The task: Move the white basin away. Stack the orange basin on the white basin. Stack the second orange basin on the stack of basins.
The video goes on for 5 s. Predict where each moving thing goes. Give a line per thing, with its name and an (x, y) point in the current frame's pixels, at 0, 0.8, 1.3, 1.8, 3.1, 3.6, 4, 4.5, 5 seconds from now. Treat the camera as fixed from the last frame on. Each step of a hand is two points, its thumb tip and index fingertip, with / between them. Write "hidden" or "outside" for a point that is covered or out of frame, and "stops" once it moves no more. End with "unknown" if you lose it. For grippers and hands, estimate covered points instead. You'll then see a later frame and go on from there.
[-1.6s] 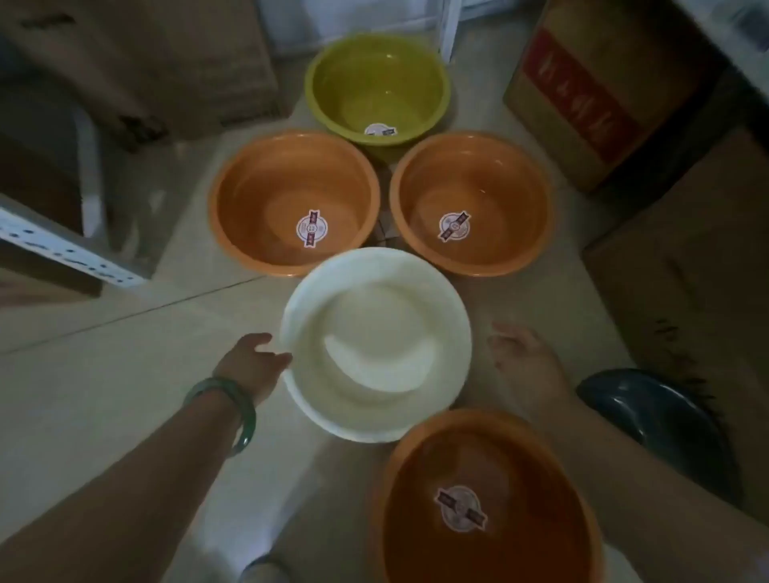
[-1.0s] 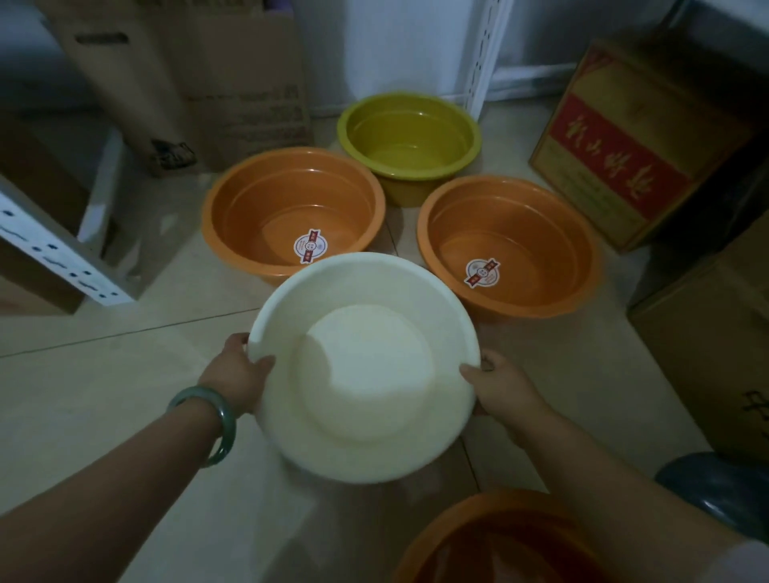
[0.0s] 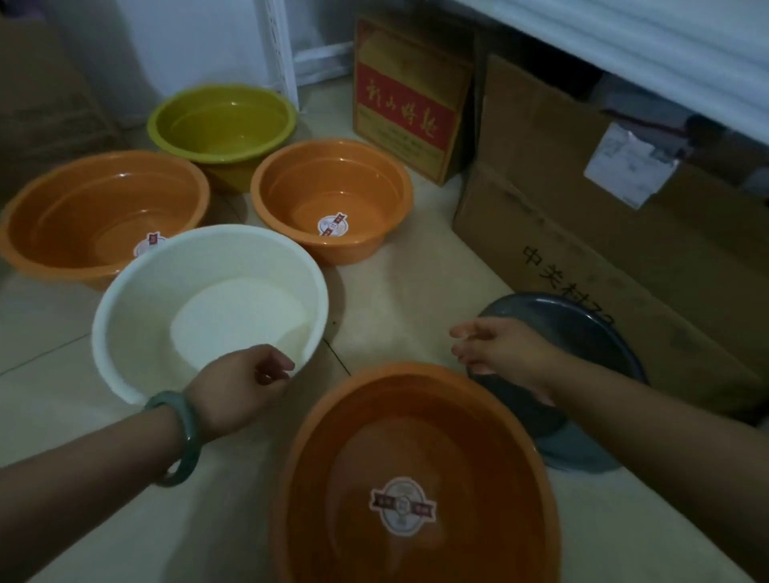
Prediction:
orange basin: (415, 487) (397, 500) (379, 459) (278, 276) (243, 327) (320, 348) (327, 348) stops
left hand: (288, 380)/(294, 369) (302, 475)/(303, 469) (283, 445)/(261, 410) (129, 256)/(111, 247) (112, 315)/(114, 302) (210, 334)/(203, 322) (238, 295)/(197, 291) (251, 201)/(232, 205) (264, 183)/(269, 199)
right hand: (459, 346)/(449, 335) (532, 511)/(529, 507) (528, 452)/(526, 460) (403, 264)/(402, 274) (302, 303)/(301, 274) (385, 323)/(397, 292) (405, 270)/(431, 247) (413, 206)/(438, 202) (398, 199)/(400, 203)

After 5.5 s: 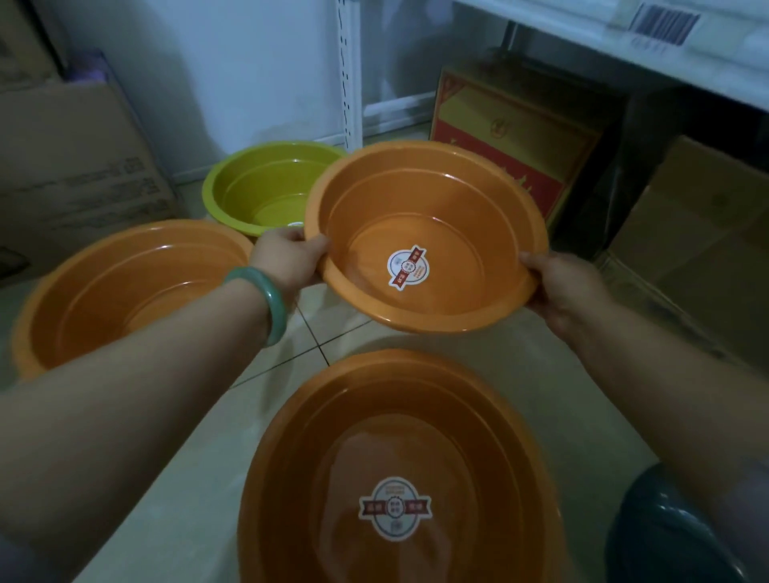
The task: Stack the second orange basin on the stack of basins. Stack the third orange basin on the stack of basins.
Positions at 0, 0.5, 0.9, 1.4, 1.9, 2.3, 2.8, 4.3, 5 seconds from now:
orange basin: (425, 236) (432, 337) (412, 490) (399, 512) (400, 437) (403, 413) (404, 424) stops
orange basin: (132, 291) (132, 291) (132, 291) (132, 291) (132, 291) (132, 291) (132, 291) (158, 280) (390, 332)
left hand: (328, 240)/(334, 246) (283, 308)/(282, 306) (252, 486)/(263, 426) (272, 493)/(273, 428) (290, 419)/(288, 367) (298, 391)/(283, 343) (109, 346)/(112, 319) (15, 296)/(30, 283) (237, 297)/(243, 297)
right hand: (515, 253)/(525, 251) (575, 316)/(591, 270) (569, 469)/(568, 414) (531, 498)/(528, 439) (504, 427)/(527, 376) (505, 397)/(522, 354) (410, 309)/(429, 266) (276, 258)/(301, 250) (554, 292)/(561, 265)

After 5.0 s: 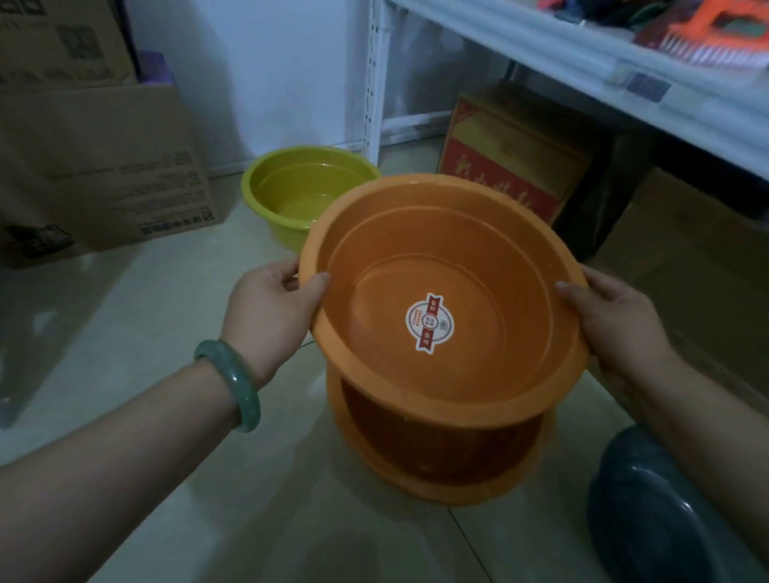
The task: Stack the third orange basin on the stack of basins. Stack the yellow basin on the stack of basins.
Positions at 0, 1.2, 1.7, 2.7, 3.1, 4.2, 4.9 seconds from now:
orange basin: (442, 299) (433, 360) (436, 334) (421, 278) (400, 268) stops
yellow basin: (303, 190) (303, 190) (303, 190) (303, 190) (303, 190) (320, 128) (423, 205)
left hand: (326, 267)/(338, 265) (350, 331)/(346, 322) (354, 301)/(347, 290) (355, 247)/(348, 248) (254, 173)/(234, 164) (251, 126)/(262, 125) (342, 167)/(334, 149)
right hand: (562, 277)/(565, 259) (525, 353)/(537, 331) (520, 329)/(526, 313) (486, 275)/(492, 264) (401, 186)/(413, 162) (399, 147)/(423, 142) (518, 218)/(539, 215)

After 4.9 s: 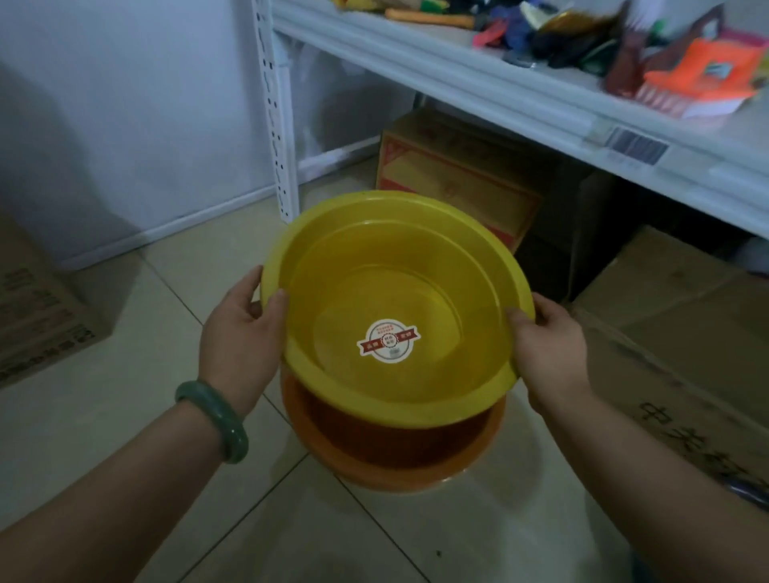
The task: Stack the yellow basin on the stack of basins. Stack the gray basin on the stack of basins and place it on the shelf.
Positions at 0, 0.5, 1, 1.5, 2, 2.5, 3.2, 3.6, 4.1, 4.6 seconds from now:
yellow basin: (396, 308) (395, 375) (392, 379) (456, 400) (533, 446) (554, 452) stops
translucent gray basin: outside outside outside outside outside outside outside outside outside (754, 479)
left hand: (280, 282)/(259, 252) (301, 352)/(303, 340) (302, 355)/(301, 327) (370, 357)/(363, 328) (451, 379)/(446, 349) (594, 410)/(592, 369) (732, 563)/(698, 512) (709, 556)/(684, 526) outside/(748, 467) (626, 367)/(589, 324)
right hand: (512, 302)/(525, 286) (497, 384)/(492, 373) (489, 397)/(498, 357) (556, 444)/(567, 401) (636, 518)/(653, 467) (729, 571)/(734, 525) outside outside outside outside

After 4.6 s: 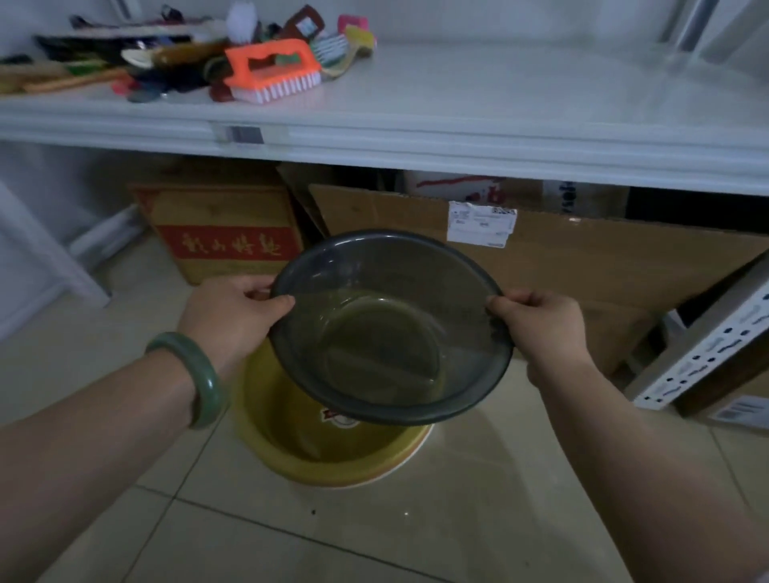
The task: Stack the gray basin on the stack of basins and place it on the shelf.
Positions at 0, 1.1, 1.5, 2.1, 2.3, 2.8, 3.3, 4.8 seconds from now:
yellow basin: (324, 427) (324, 427) (323, 378) (314, 385) (294, 383) (59, 265) hidden outside
translucent gray basin: (390, 326) (310, 370) (315, 372) (307, 380) (283, 375) hidden hidden outside
left hand: (298, 294)/(281, 275) (274, 374)/(265, 333) (246, 377)/(257, 395) (228, 381)/(244, 392) (203, 372)/(224, 380) (50, 296)/(119, 323) unknown
right hand: (483, 297)/(496, 298) (409, 359)/(420, 326) (429, 352)/(422, 365) (430, 364)/(422, 374) (433, 354)/(425, 364) (449, 291)/(448, 306) outside/(556, 23) outside

